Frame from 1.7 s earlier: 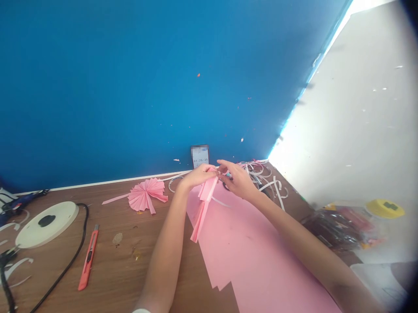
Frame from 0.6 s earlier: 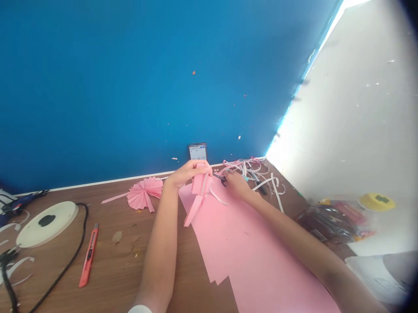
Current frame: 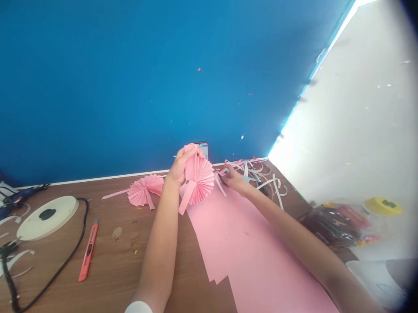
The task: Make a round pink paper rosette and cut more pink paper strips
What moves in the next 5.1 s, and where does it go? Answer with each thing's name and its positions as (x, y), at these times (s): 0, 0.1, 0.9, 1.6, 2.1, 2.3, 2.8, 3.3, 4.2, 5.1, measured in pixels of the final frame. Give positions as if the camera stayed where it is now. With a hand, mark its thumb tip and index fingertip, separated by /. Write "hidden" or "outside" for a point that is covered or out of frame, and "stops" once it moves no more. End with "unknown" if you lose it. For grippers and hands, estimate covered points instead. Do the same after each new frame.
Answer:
pink pleated paper rosette: (198, 177) (198, 177) (198, 176) (203, 180) (202, 183) (196, 178) (199, 181) (199, 185) (200, 181) (198, 186)
black-handled scissors: (222, 177) (221, 172) (229, 165) (234, 159) (224, 164) (227, 160) (228, 159) (219, 170) (223, 160) (223, 171)
left hand: (198, 149)/(198, 153) (198, 149)/(198, 154) (201, 149)/(201, 153) (206, 152)/(206, 159) (209, 156)/(210, 164) (204, 154)/(205, 160) (210, 161)/(210, 167) (208, 161)/(208, 167) (211, 161)/(210, 167) (214, 170)/(215, 170)
right hand: (224, 179)/(222, 167) (221, 178)/(221, 167) (226, 171)/(231, 163) (228, 162)/(231, 156) (221, 177)/(220, 165) (224, 170)/(224, 158) (229, 167)/(228, 158) (216, 179)/(216, 169) (225, 169)/(222, 162) (231, 176)/(221, 173)

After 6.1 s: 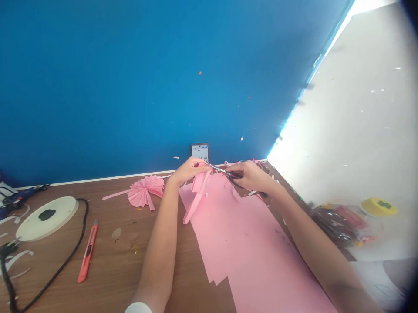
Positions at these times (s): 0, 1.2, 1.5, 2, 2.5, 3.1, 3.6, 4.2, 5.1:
black-handled scissors: (225, 172) (222, 172) (222, 172) (224, 174) (227, 176) (227, 176) (227, 162) (218, 181) (224, 194)
left hand: (212, 170)/(213, 171) (209, 165)/(210, 169) (208, 164)/(208, 171) (207, 164)/(208, 170) (208, 164)/(208, 171) (206, 164)/(207, 172) (205, 162)/(206, 168) (207, 163)/(210, 162) (217, 168)/(215, 165)
right hand: (231, 179)/(224, 177) (227, 180)/(218, 174) (228, 182)/(222, 179) (228, 182)/(223, 181) (226, 183)/(220, 178) (226, 182)/(217, 179) (225, 168)/(219, 163) (221, 185)/(223, 177) (211, 177)/(211, 180)

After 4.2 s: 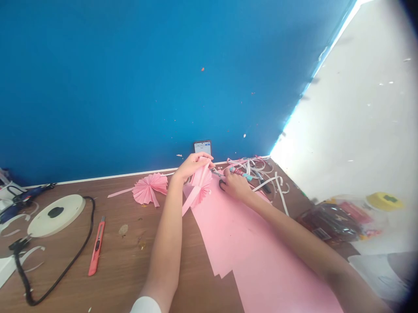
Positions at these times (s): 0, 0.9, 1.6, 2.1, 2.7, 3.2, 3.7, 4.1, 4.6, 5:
pink pleated paper rosette: (199, 183) (205, 183) (210, 183) stops
black-handled scissors: (221, 178) (228, 190) hidden hidden hidden hidden hidden hidden hidden hidden
left hand: (210, 159)/(213, 159) (220, 164)/(218, 162) (214, 184)/(222, 170) (214, 181)/(215, 177) (215, 179)/(216, 178) stops
right hand: (224, 182)/(225, 174) (215, 174)/(214, 177) (220, 186)/(214, 181) (216, 191)/(212, 182) (219, 188)/(213, 180) stops

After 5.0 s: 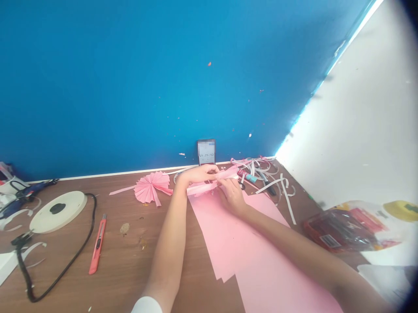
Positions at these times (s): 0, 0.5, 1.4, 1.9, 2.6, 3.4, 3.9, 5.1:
left hand: (220, 178)/(220, 179) (221, 178)/(220, 179) (222, 179)/(221, 179) (220, 177)/(219, 178) (221, 177)/(221, 177) (221, 178)/(220, 179) (217, 187)/(225, 175) (218, 188)/(226, 178)

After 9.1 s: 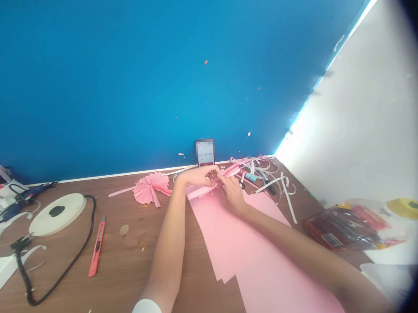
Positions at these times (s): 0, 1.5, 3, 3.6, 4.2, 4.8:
left hand: (216, 186)/(220, 179) (219, 180)/(215, 179) (216, 165)/(218, 149) (222, 161)/(222, 161) (225, 157)/(220, 162) (220, 163)/(221, 166)
right hand: (221, 186)/(216, 175) (220, 185)/(216, 175) (220, 180)/(222, 164) (218, 181)/(224, 161) (222, 183)/(227, 165) (219, 183)/(222, 167)

